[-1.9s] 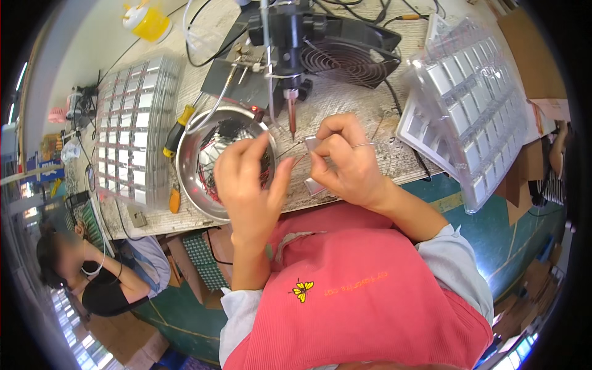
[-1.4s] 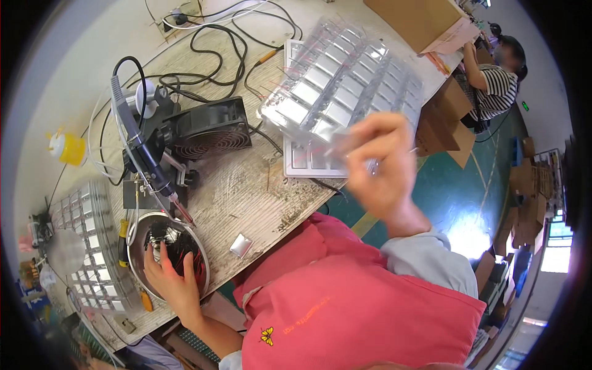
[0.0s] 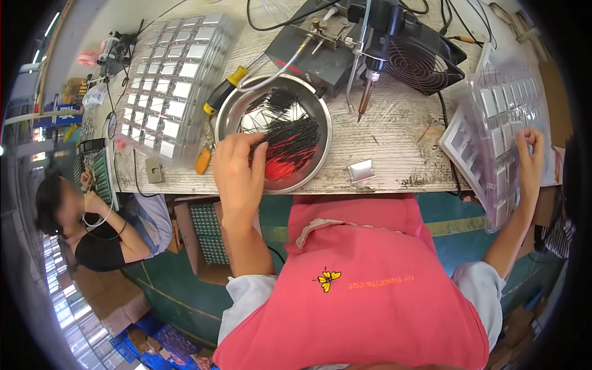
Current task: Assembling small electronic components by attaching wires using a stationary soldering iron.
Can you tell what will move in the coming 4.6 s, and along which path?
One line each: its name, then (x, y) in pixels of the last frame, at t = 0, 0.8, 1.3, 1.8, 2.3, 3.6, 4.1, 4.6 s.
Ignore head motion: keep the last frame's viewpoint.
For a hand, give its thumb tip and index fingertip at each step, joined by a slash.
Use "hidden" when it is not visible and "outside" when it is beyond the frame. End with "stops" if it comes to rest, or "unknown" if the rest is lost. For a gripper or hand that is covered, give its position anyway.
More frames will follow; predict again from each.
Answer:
small silver pouch battery: hidden (397, 154) (389, 150) (390, 139) (391, 140) (368, 120) stops
left hand: (262, 146)/(258, 138) (273, 153)/(271, 150) (271, 150)/(269, 145) (293, 144)/(292, 138) (291, 141)/(290, 137) (334, 136)/(334, 130) stops
right hand: (521, 135)/(525, 136) (401, 170)/(414, 164) (397, 162)/(405, 162) (390, 160)/(398, 155) (388, 156)/(397, 151) (365, 138)/(371, 134) (362, 142)/(372, 137) (362, 144)/(370, 138)

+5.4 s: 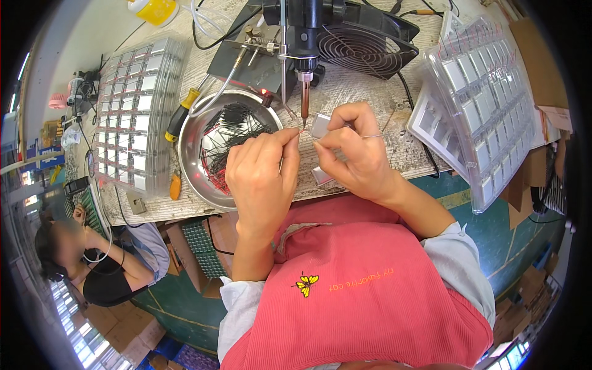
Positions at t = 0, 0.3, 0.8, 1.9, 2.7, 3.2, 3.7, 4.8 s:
small silver pouch battery: (321, 126) (324, 128) (327, 133) (326, 137) (323, 139) (323, 143) (321, 137) (320, 132)
thin short lead wire: (301, 131) (304, 134) (309, 145) (307, 152) (307, 156) hidden hidden hidden
thin short black wire: hidden hidden hidden (304, 143) (303, 147) (301, 138) (301, 136) (301, 129)
left hand: (295, 143)/(292, 136) (297, 145)/(295, 140) (301, 156)/(299, 152) (296, 154)/(292, 148) (296, 157)/(292, 153) (296, 149)/(291, 145) (293, 148)/(289, 144) (293, 139)/(289, 133)

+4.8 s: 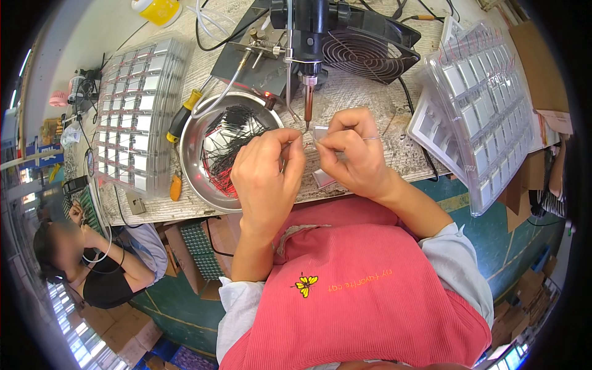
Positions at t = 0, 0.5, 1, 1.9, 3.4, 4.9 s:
small silver pouch battery: (322, 135) (320, 138) (326, 142) (491, 103) hidden hidden
left hand: (295, 142)/(291, 136) (298, 146)/(293, 143) (281, 149)/(272, 140) (245, 150)/(240, 146) (316, 224)/(310, 221) (197, 174)/(184, 163)
right hand: (320, 148)/(324, 144) (320, 150)/(326, 145) (329, 156)/(336, 152) (492, 114)/(498, 113) (350, 223)/(355, 210) (498, 143)/(510, 157)

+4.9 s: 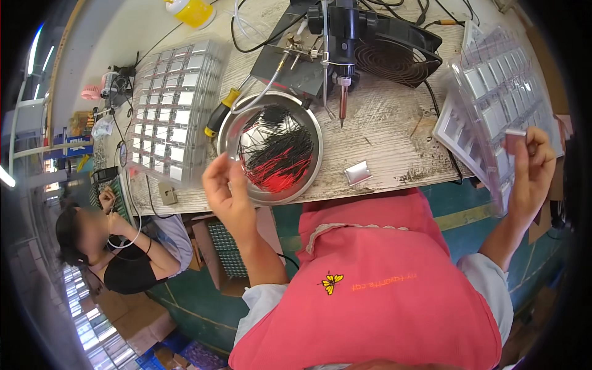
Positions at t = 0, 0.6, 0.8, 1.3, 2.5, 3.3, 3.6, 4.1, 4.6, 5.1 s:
small silver pouch battery: (515, 141) (404, 159) (402, 158) (397, 160) (393, 153) (397, 148) (394, 153) (383, 150) (364, 138) (358, 134)
thin short red wire: hidden hidden hidden hidden hidden (278, 154) (306, 153) (329, 146) (329, 138) (330, 133)
left hand: (233, 165)/(221, 155) (284, 154)/(280, 150) (284, 155)/(281, 152) (282, 156)/(278, 154) (291, 171)/(288, 171) (274, 161)/(271, 157) (298, 161)/(296, 155) (322, 155)/(322, 149) (323, 148)/(321, 142) (322, 142)/(319, 138)
right hand: (518, 145)/(529, 159) (407, 163)/(422, 161) (407, 164)/(421, 160) (403, 165)/(416, 160) (396, 169)/(405, 162) (401, 163)/(410, 160) (404, 161)/(412, 160) (395, 157)/(405, 157) (377, 141)/(388, 143) (372, 139)/(382, 138)

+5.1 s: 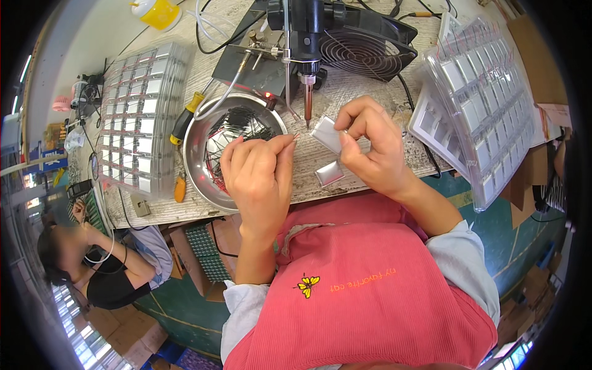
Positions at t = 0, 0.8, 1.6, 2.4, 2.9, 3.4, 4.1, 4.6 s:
thin short red wire: (298, 135) (303, 131) (305, 134) (304, 132) (304, 132) (304, 133) (306, 137) (314, 145)
left hand: (290, 145)/(287, 141) (296, 141)/(295, 137) (297, 146)/(295, 143) (297, 141)/(293, 139) (296, 141)/(294, 138) (296, 141)/(294, 138) (298, 147)/(296, 142) (306, 155)/(304, 151)

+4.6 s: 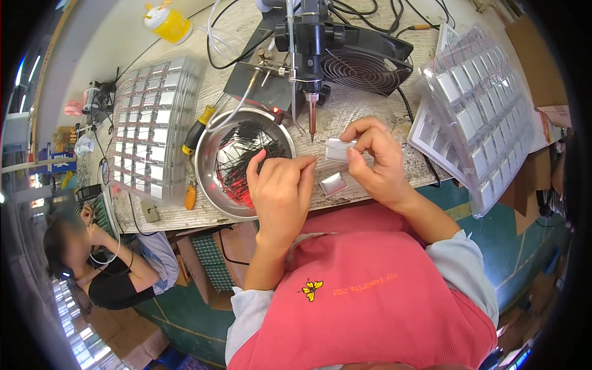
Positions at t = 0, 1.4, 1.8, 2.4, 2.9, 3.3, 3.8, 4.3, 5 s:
small silver pouch battery: (338, 150) (332, 152) (329, 150) (329, 151) (328, 152) (329, 153) (337, 162) (490, 123) hidden
thin short red wire: (318, 156) (308, 165) (307, 161) hidden hidden hidden hidden hidden hidden
thin short black wire: hidden (299, 151) (303, 145) (308, 143) (310, 144) (310, 146) hidden hidden hidden
left hand: (311, 166)/(309, 162) (292, 159)/(291, 155) (296, 154)/(295, 152) (301, 153)/(298, 149) (303, 156)/(302, 152) (304, 157)/(302, 154) (297, 165)/(296, 165) (260, 169)/(257, 170) (266, 158)/(261, 157)
right hand: (349, 154)/(358, 152) (344, 152)/(355, 153) (342, 151)/(351, 150) (340, 154)/(350, 153) (340, 156)/(348, 155) (339, 157)/(348, 157) (347, 168)/(354, 164) (498, 137)/(505, 143) (491, 120)/(489, 120)

